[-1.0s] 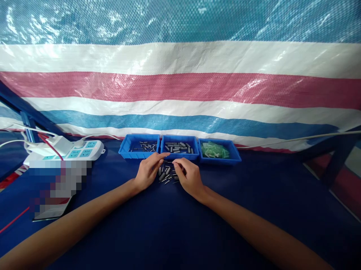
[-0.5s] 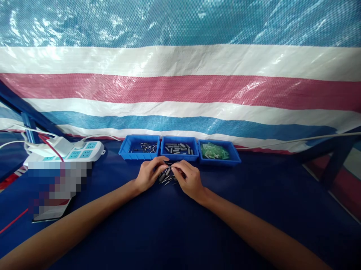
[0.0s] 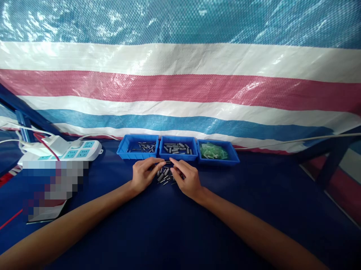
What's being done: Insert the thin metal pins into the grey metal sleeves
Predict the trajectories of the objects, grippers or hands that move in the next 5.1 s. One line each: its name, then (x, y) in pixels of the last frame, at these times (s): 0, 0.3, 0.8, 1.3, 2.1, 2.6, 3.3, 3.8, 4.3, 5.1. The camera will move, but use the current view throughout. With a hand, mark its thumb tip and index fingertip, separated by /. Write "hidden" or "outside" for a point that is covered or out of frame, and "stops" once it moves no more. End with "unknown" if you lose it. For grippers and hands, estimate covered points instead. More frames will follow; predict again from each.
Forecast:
right hand: (174, 169)/(169, 159) (177, 168)/(171, 161) (177, 167)/(171, 160) (177, 168)/(170, 161) (174, 169)/(170, 170) (176, 166)/(171, 164) (174, 168)/(173, 171) (174, 167)/(172, 172) (173, 168)/(168, 161) (173, 167)/(171, 171)

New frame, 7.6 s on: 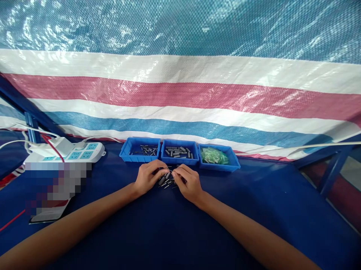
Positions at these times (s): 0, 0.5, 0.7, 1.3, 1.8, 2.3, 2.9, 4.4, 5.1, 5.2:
thin metal pin: (170, 171) (170, 171) (168, 164) hidden hidden hidden hidden hidden hidden hidden
grey metal sleeve: hidden hidden hidden hidden hidden (173, 165) (170, 168) (171, 169) (169, 171) (168, 172)
left hand: (167, 170)/(167, 169) (164, 169)/(168, 169) (160, 163)/(165, 162) (158, 163)/(160, 166) (163, 164)/(165, 163) (168, 168)/(171, 163) (168, 170)/(170, 165) (169, 172)/(170, 167) (166, 171)/(168, 164) (165, 170)/(168, 164)
right hand: (175, 173)/(172, 175) (173, 177)/(172, 182) (186, 164)/(181, 169) (184, 171)/(185, 171) (181, 170)/(183, 170) (177, 167)/(175, 163) (175, 170)/(172, 171) (177, 170)/(176, 178) (171, 176)/(168, 171) (171, 177)/(169, 174)

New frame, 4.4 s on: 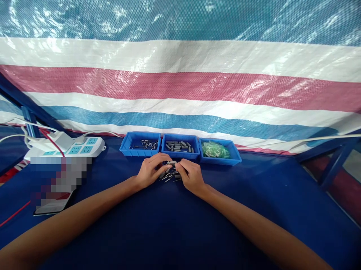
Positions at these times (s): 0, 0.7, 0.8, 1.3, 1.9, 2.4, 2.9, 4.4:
left hand: (169, 166)/(171, 161) (166, 165)/(168, 158) (165, 164)/(168, 158) (170, 167)/(172, 164) (170, 166)/(172, 161) (165, 161)/(170, 158) (161, 161)/(166, 157) (167, 164)/(170, 158)
right hand: (178, 164)/(176, 171) (172, 169)/(169, 165) (171, 170)/(170, 167) (177, 164)/(177, 173) (175, 166)/(172, 166) (178, 163)/(175, 167) (177, 165)/(172, 159) (178, 165)/(179, 174)

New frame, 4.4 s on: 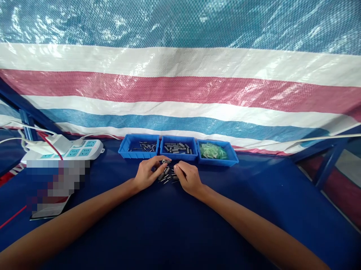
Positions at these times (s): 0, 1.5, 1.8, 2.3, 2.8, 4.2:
grey metal sleeve: (165, 161) (171, 164) (168, 163) (168, 164) stops
right hand: (176, 167)/(178, 176) (176, 165)/(173, 168) (176, 166)/(176, 175) (174, 166)/(171, 164) (171, 170)/(169, 170) (171, 170)/(170, 167)

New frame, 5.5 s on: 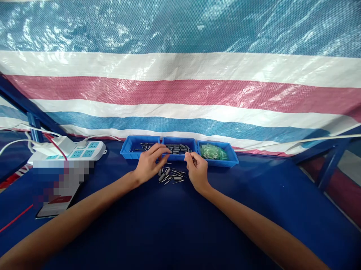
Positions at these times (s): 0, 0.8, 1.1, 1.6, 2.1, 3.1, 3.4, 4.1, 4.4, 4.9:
left hand: (168, 154)/(171, 152) (169, 148)/(168, 148) (170, 137)/(171, 139) (150, 135)/(150, 138) (165, 159)/(166, 158) (168, 162)/(171, 162) (169, 164)/(171, 162) (168, 163)/(174, 156) stops
right hand: (187, 153)/(186, 162) (180, 160)/(181, 171) (180, 161)/(181, 171) (179, 161)/(183, 172) (179, 164)/(181, 168) (178, 161)/(175, 161) (178, 162)/(175, 165) (173, 169)/(173, 172) (174, 169)/(173, 173) (177, 166)/(175, 171)

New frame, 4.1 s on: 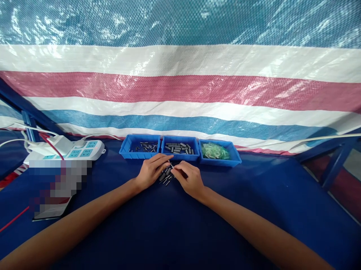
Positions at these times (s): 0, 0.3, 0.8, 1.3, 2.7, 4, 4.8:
thin metal pin: (171, 165) (171, 166) (172, 163) (173, 162) (172, 166) hidden (178, 159)
left hand: (168, 164)/(174, 156) (168, 165)/(175, 156) (168, 165)/(175, 154) (168, 166)/(174, 152) (167, 165)/(172, 155) (165, 191)/(172, 154) (164, 179)/(167, 151)
right hand: (174, 170)/(173, 173) (175, 170)/(173, 174) (177, 167)/(175, 172) (179, 165)/(177, 170) (177, 169)/(176, 174) (171, 174)/(171, 177) (180, 163)/(181, 170)

